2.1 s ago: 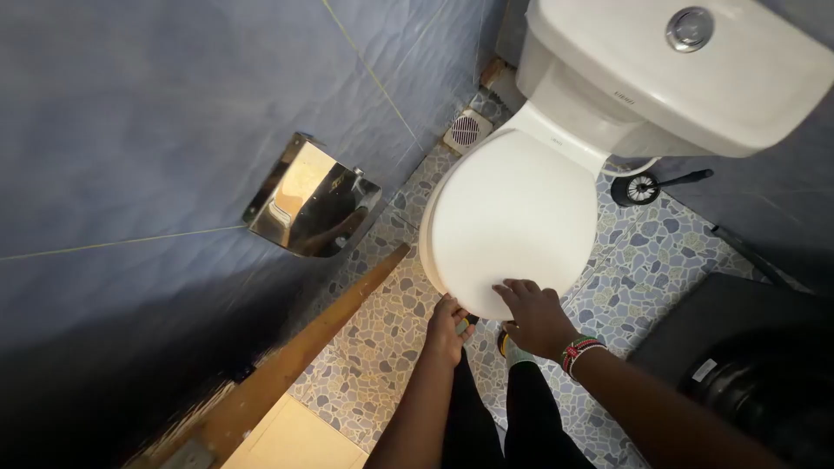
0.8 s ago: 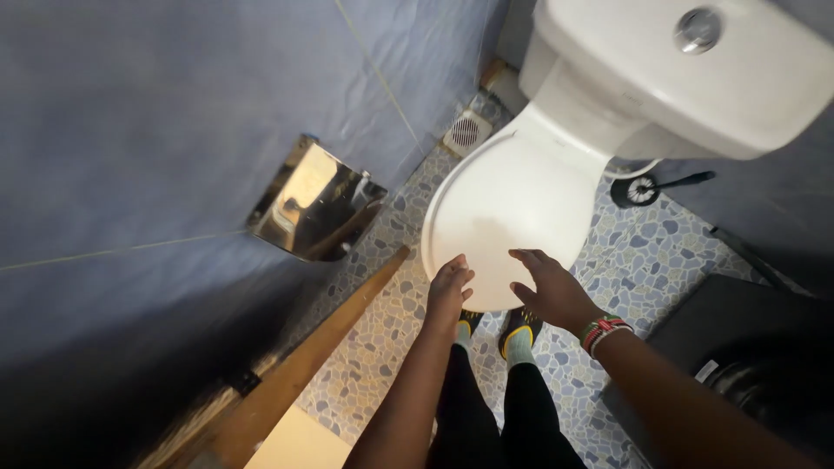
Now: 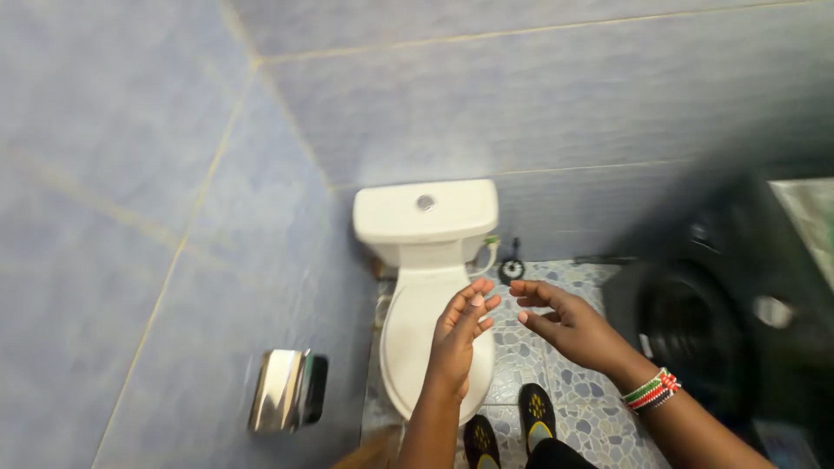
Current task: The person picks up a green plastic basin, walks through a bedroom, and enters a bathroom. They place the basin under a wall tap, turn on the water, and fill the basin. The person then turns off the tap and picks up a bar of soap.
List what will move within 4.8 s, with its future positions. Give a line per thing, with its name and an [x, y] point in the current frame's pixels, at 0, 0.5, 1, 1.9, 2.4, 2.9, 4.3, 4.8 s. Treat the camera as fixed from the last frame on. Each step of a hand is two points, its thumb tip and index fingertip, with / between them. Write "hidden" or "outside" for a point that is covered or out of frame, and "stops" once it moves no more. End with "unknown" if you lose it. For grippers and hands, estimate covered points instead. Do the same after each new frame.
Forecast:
left hand: [480, 299]/[486, 281] [765, 271]/[767, 252] outside outside outside outside outside/[673, 453] outside
right hand: [521, 316]/[512, 285] outside outside outside unknown

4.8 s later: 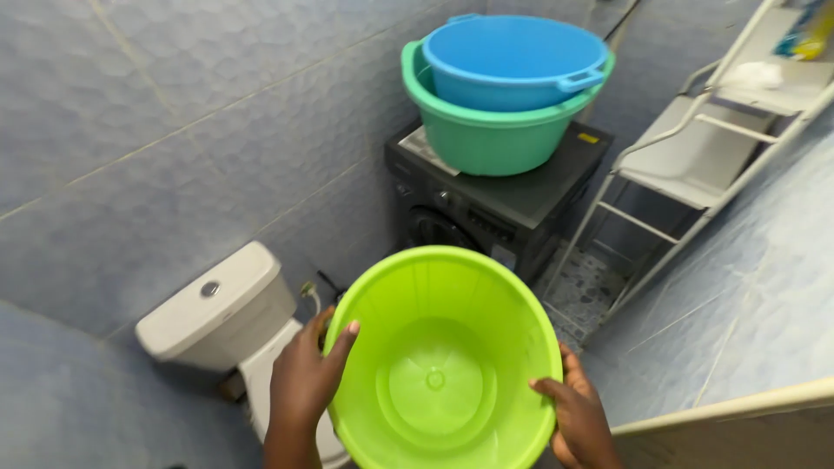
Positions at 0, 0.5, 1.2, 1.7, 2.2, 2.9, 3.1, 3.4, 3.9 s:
lime green plastic basin: [443, 361] [470, 391] outside outside outside outside outside outside outside
left hand: [357, 322]/[329, 308] [383, 362]/[361, 349] outside outside outside outside outside outside outside
right hand: [537, 384]/[545, 343] [561, 412]/[563, 375] [597, 466]/[577, 427] outside outside outside outside outside outside

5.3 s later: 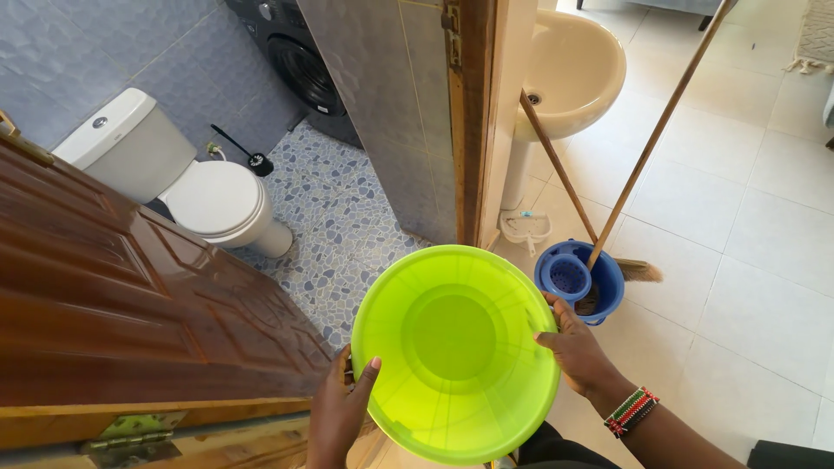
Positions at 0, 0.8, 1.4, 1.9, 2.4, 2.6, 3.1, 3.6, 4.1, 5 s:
lime green plastic basin: [456, 353] [500, 343] [694, 264] outside outside outside [833, 128] outside [810, 177] [606, 290]
left hand: [376, 356]/[360, 345] [423, 326]/[398, 313] [571, 275]/[538, 259] [705, 233]/[659, 218] [712, 157]/[669, 158] [686, 126]/[649, 130] [647, 110]/[618, 115] [672, 111]/[641, 116] [652, 182]/[617, 179] outside
right hand: [534, 336]/[529, 297] [582, 339]/[585, 306] [798, 305]/[818, 290] outside outside outside outside outside outside [697, 284]/[682, 268]

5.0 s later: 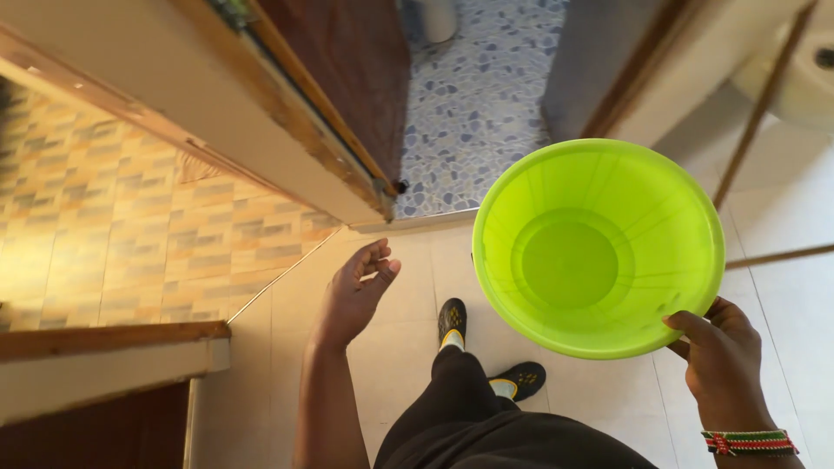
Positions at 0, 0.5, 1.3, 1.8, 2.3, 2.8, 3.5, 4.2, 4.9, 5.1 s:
lime green plastic basin: [598, 249] [507, 207] [444, 109] outside outside outside outside outside outside outside
left hand: [394, 263]/[384, 244] [335, 215]/[334, 201] [345, 123]/[343, 111] [366, 2]/outside outside outside outside outside outside outside
right hand: [674, 313]/[685, 298] [571, 249]/[588, 233] [527, 147]/[541, 130] [538, 4]/outside outside outside outside outside outside outside

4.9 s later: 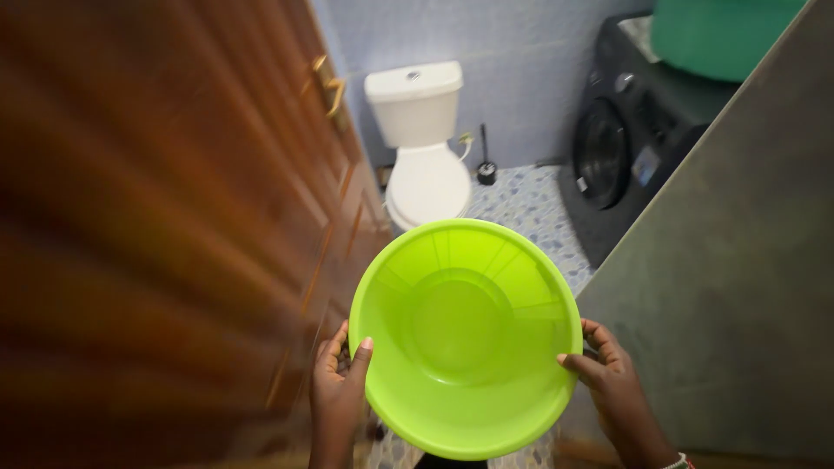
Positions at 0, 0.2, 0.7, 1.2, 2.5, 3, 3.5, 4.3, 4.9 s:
lime green plastic basin: [465, 339] [438, 401] outside outside outside outside outside outside outside
left hand: [366, 343]/[353, 323] [327, 425]/[314, 400] outside outside outside outside outside outside outside
right hand: [564, 355]/[563, 326] [544, 402]/[540, 369] outside/[454, 466] outside outside outside outside outside outside

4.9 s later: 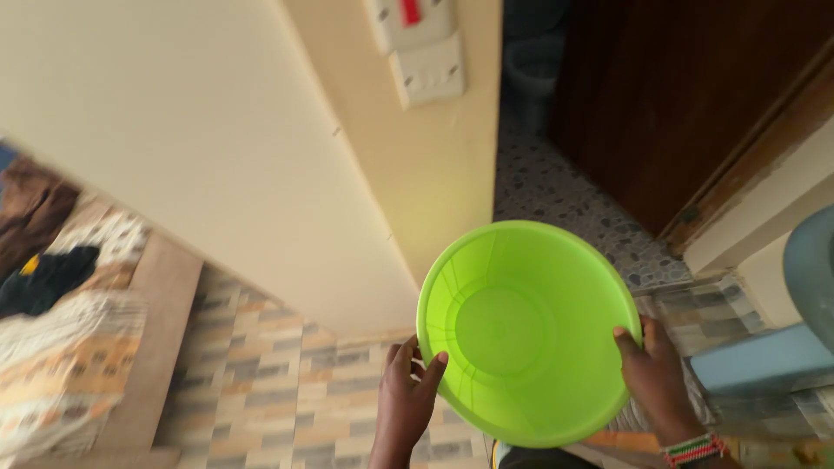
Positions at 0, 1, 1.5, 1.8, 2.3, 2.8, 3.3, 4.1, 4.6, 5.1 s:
lime green plastic basin: [529, 334] [627, 190] [669, 129] [686, 100] [640, 84] [586, 94] [559, 118] [507, 168] [500, 174] [498, 119]
left hand: [445, 355]/[421, 334] [544, 180]/[533, 150] [580, 153]/[570, 129] [599, 115]/[582, 101] [592, 83]/[576, 83] [546, 52]/[534, 54] [538, 86]/[525, 93] [501, 136]/[494, 137] [497, 146]/[490, 149] [494, 141]/[488, 145]
right hand: [618, 324]/[626, 317] [703, 246]/[717, 250] [723, 165]/[736, 165] [744, 126]/[753, 127] [702, 90]/[706, 90] [631, 88]/[638, 90] [592, 116]/[595, 127] [536, 178]/[540, 179] [527, 179]/[532, 184] [472, 124]/[470, 126]

